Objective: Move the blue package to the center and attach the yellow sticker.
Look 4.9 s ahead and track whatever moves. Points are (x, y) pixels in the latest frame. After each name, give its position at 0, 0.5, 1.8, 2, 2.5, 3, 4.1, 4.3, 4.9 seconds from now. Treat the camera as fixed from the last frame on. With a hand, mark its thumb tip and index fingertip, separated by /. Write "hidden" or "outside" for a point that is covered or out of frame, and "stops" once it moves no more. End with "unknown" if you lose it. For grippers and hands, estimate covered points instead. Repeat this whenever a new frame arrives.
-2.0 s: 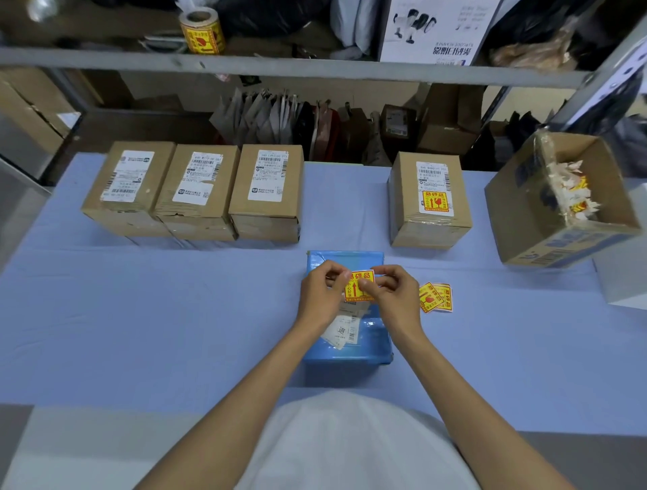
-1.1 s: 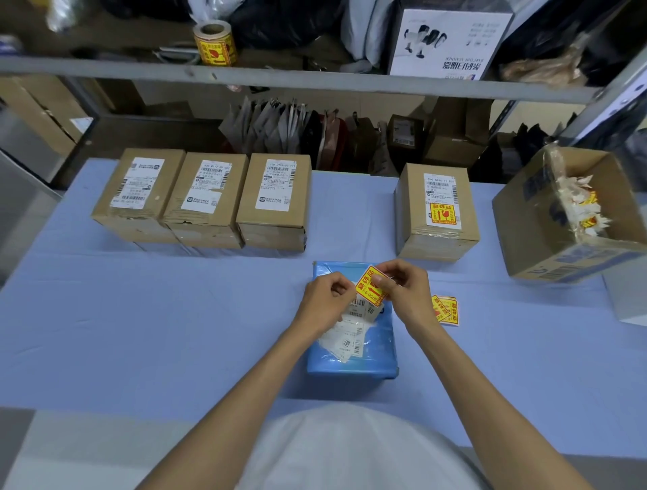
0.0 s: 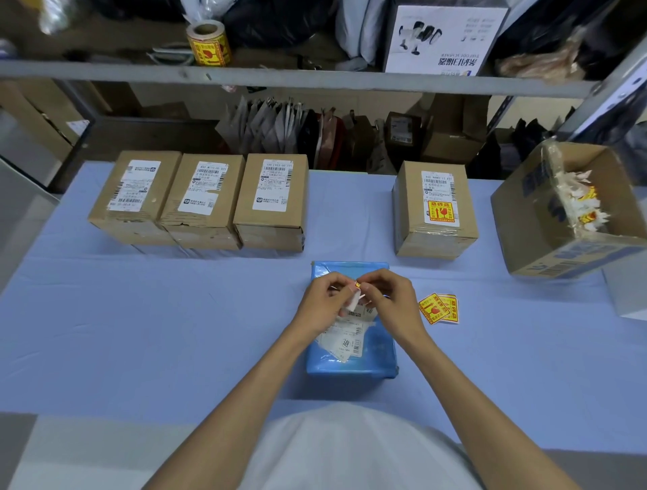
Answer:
yellow fragile sticker: (357, 295) (354, 295) (353, 297) (354, 298) (352, 295) (353, 295) (363, 279) stops
left hand: (355, 284)/(358, 287) (352, 284)/(355, 288) (352, 288)/(354, 291) (351, 287)/(354, 292) (347, 284)/(348, 289) (357, 277)/(350, 290) (324, 265)/(326, 281) (319, 276)/(331, 275) (360, 280)/(353, 283)
right hand: (364, 286)/(358, 285) (362, 287)/(359, 284) (358, 291)/(354, 289) (356, 292)/(353, 289) (360, 284)/(351, 287) (358, 282)/(354, 287) (382, 276)/(377, 278) (380, 275)/(377, 279) (371, 282)/(368, 285)

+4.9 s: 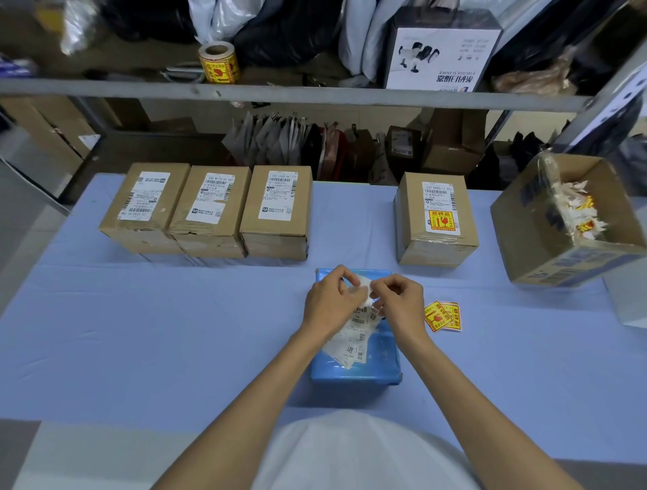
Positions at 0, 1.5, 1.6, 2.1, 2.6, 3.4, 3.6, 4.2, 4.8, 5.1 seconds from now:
yellow fragile sticker: (365, 289) (367, 322) (368, 324) (372, 338) stops
white sticker backing paper: hidden hidden hidden hidden hidden hidden hidden (358, 288) (377, 251) (380, 242)
left hand: (364, 286)/(357, 289) (359, 321)/(342, 313) (360, 322)/(343, 316) (365, 334)/(348, 328) (362, 340)/(348, 332) (359, 342)/(357, 326) (340, 326)/(342, 311) (362, 276)/(357, 280) (377, 249)/(375, 241) (378, 242)/(379, 234)
right hand: (375, 288)/(372, 292) (381, 326)/(383, 328) (382, 329)/(386, 322) (382, 337)/(396, 323) (380, 340)/(394, 333) (371, 345)/(379, 338) (383, 333)/(381, 325) (359, 289)/(359, 285) (381, 247)/(382, 247) (381, 247)/(383, 238)

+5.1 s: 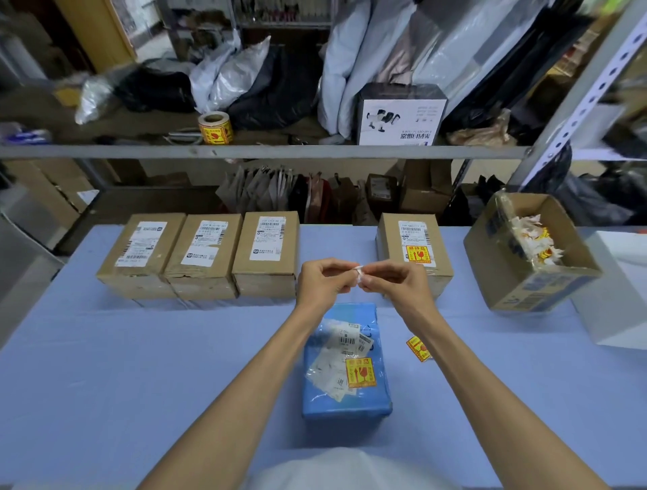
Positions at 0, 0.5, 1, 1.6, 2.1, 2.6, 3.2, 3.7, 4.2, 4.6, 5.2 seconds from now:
blue wrapped package: (347, 362) (347, 362) (347, 362) (347, 362) (347, 362) (347, 362) (347, 362) (345, 363) (346, 358) (345, 354) (345, 269)
white sticker backing paper: (360, 274) (366, 279) (371, 276) (389, 273) (513, 256) (558, 224) hidden hidden hidden hidden hidden
left hand: (359, 274)/(359, 266) (362, 271)/(366, 273) (372, 275)/(369, 270) (386, 269)/(386, 258) (496, 246)/(500, 248) (543, 219)/(543, 218) (440, 247)/(446, 246) (330, 324)/(316, 296) (335, 366)/(318, 334) (330, 365)/(314, 349) (324, 279)/(319, 263)
right hand: (362, 278)/(362, 270) (369, 279)/(370, 278) (374, 271)/(372, 274) (388, 276)/(389, 272) (522, 262)/(519, 262) (567, 231)/(574, 223) (459, 250)/(462, 247) (373, 327)/(381, 315) (363, 363)/(379, 334) (364, 367)/(379, 350) (372, 277)/(374, 261)

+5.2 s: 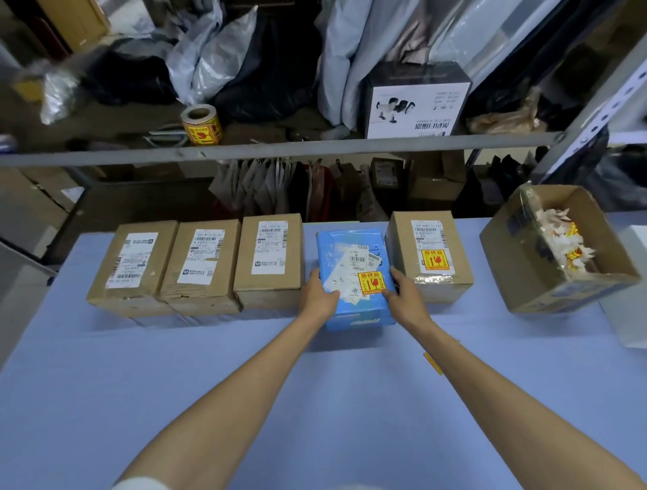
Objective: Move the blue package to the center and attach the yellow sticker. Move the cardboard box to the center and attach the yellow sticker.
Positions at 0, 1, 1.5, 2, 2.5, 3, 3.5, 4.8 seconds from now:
blue wrapped package: (355, 277) (351, 256) stops
cardboard box with white label: (270, 261) (270, 261) (273, 259) (274, 261) (286, 332) (334, 360) (362, 364) (357, 364)
left hand: (334, 293)/(327, 274) (330, 272)/(322, 253) (260, 259)/(238, 250) (274, 264)/(241, 253) (279, 337)/(238, 317) (326, 385)/(293, 340) (348, 382)/(322, 334) (337, 372)/(312, 330)
right hand: (387, 290)/(388, 270) (378, 270)/(380, 251) (329, 261)/(327, 248) (288, 281)/(301, 260) (296, 346)/(313, 310) (344, 369)/(360, 325) (376, 374)/(395, 330) (371, 370)/(385, 333)

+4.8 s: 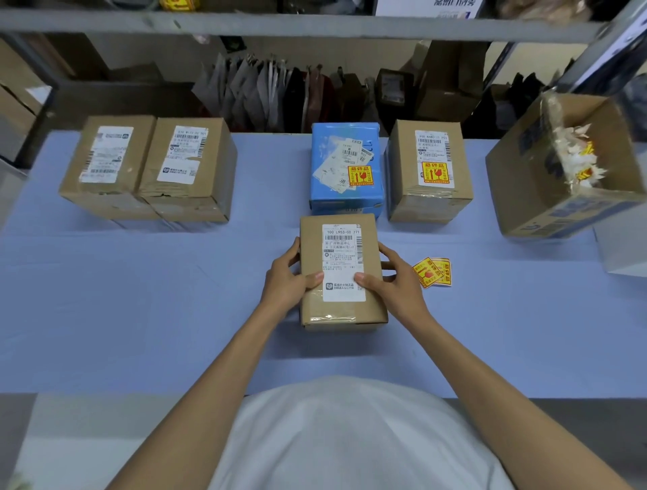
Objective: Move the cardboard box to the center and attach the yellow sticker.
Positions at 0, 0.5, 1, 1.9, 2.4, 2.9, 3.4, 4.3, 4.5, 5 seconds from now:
yellow fragile sticker: (428, 272) (426, 272) (429, 266) (379, 227) (352, 242) (359, 238) (364, 239) (350, 244) stops
left hand: (322, 275)/(299, 235) (324, 275)/(302, 238) (325, 275)/(303, 239) (367, 229)/(359, 210) (339, 232)/(336, 232) (341, 241)/(340, 243) (341, 247)/(343, 249) (343, 242)/(348, 243) stops
right hand: (357, 274)/(374, 241) (424, 274)/(436, 266) (424, 274)/(436, 259) (369, 229)/(371, 228) (352, 239)/(350, 237) (360, 234)/(361, 230) (365, 235)/(367, 229) (355, 241)/(351, 241) stops

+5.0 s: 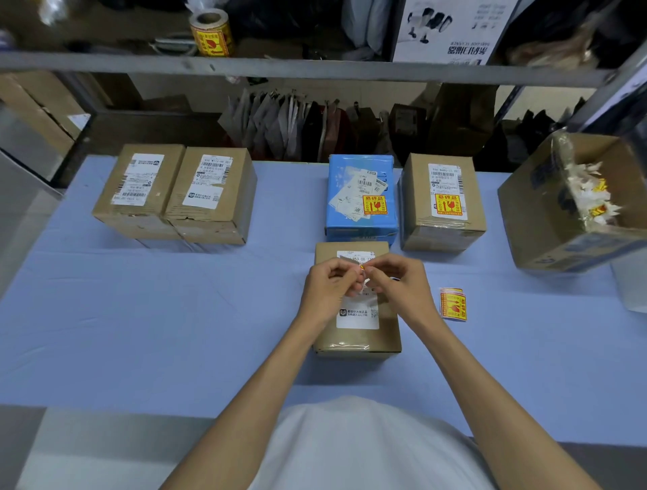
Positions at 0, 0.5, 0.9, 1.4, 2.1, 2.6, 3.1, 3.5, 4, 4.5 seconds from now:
yellow fragile sticker: (364, 274) (362, 275) (365, 275) (363, 270) (362, 267) (369, 256) stops
white sticker backing paper: hidden hidden hidden hidden (347, 256) (322, 253) (326, 254) (329, 254) (333, 255) hidden
left hand: (356, 269)/(361, 270) (354, 267)/(357, 270) (358, 269)/(360, 271) (355, 264)/(357, 270) (353, 253)/(350, 266) (329, 251)/(335, 249) (335, 244)/(346, 254) (378, 264)/(363, 253) (356, 248)/(359, 252) (344, 254)/(332, 252)
right hand: (367, 269)/(362, 268) (358, 272)/(356, 270) (368, 267)/(362, 271) (365, 264)/(363, 268) (372, 259)/(368, 263) (387, 247)/(384, 253) (387, 247)/(383, 254) (381, 259)/(379, 262) (380, 253)/(382, 256) (377, 259)/(377, 263)

